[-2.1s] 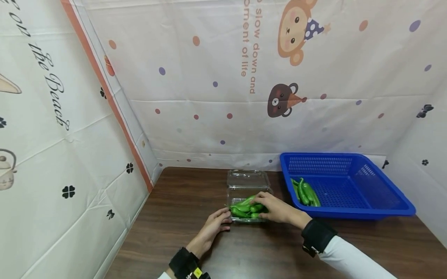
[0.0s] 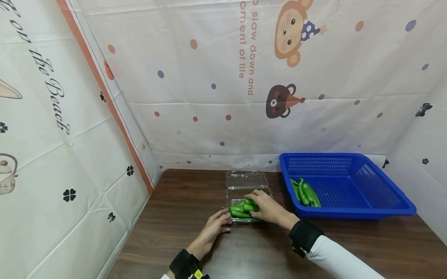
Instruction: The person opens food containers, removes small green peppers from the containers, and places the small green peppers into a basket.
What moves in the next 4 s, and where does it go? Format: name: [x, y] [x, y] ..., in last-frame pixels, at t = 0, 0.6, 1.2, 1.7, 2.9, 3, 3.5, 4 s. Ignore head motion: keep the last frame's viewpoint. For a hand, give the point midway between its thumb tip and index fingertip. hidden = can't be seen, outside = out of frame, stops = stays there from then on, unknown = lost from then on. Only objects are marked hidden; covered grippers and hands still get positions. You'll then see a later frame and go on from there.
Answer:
pair of small green peppers: [250, 205] [251, 202] [264, 162] [303, 141] [300, 189] [300, 189] [303, 190] [307, 193]
right hand: [249, 207] [249, 203] [261, 162] [302, 138] [301, 190] [301, 191] [301, 188] [301, 175]

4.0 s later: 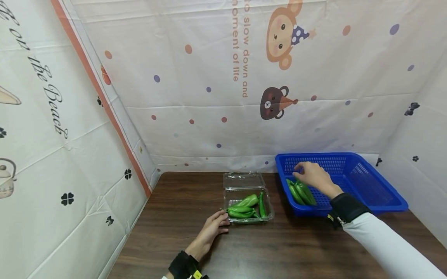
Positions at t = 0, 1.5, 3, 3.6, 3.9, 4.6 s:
small green pepper: [241, 209] [240, 209] [243, 204] [249, 182] [264, 164] [303, 151]
right hand: [297, 174] [242, 213] [245, 210] [248, 183] [263, 164] [304, 151]

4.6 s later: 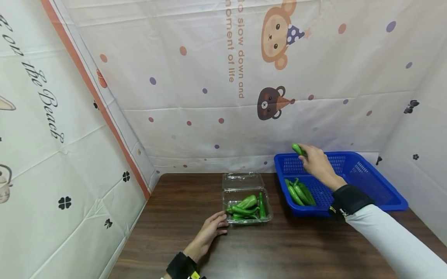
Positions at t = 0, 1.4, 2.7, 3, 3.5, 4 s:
small green pepper: [300, 151] [303, 187] [305, 191] stops
small green pepper: [243, 211] [243, 211] [243, 211] [242, 211] [241, 211] [243, 198]
right hand: [302, 151] [307, 187] [254, 191] [246, 210] [242, 213] [244, 200]

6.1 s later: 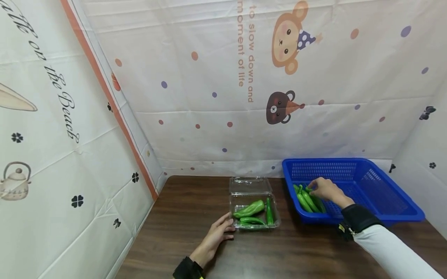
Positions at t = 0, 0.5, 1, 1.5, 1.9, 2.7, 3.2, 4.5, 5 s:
pair of slender green peppers: [251, 222] [251, 222] [251, 222] [251, 222] [250, 220] [248, 220] [248, 219] [256, 200] [266, 181]
right hand: [313, 194] [311, 188] [277, 181] [265, 218] [263, 222] [256, 226] [253, 223] [257, 197] [268, 178]

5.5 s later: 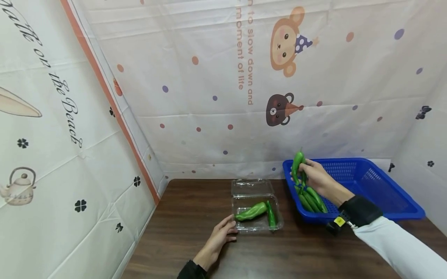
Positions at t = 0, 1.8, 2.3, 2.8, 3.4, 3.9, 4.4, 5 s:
pair of slender green peppers: [298, 169] hidden hidden [320, 198] stops
small dark green pepper: [271, 215] [271, 215] [271, 215] [271, 215] [271, 215] [271, 218] [268, 217] [262, 220]

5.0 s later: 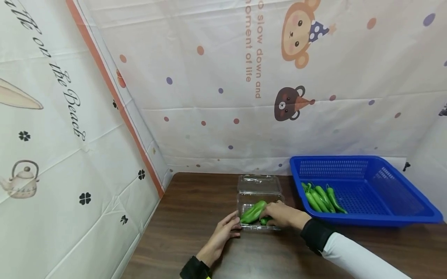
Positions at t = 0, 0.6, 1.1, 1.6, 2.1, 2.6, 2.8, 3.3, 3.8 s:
small dark green pepper: [267, 219] [263, 201] [285, 164] [309, 155] [326, 156] [330, 178] [331, 182] [338, 194] hidden
right hand: [266, 227] [260, 203] [282, 167] [306, 158] [324, 159] [330, 183] [331, 187] [332, 189] [333, 194]

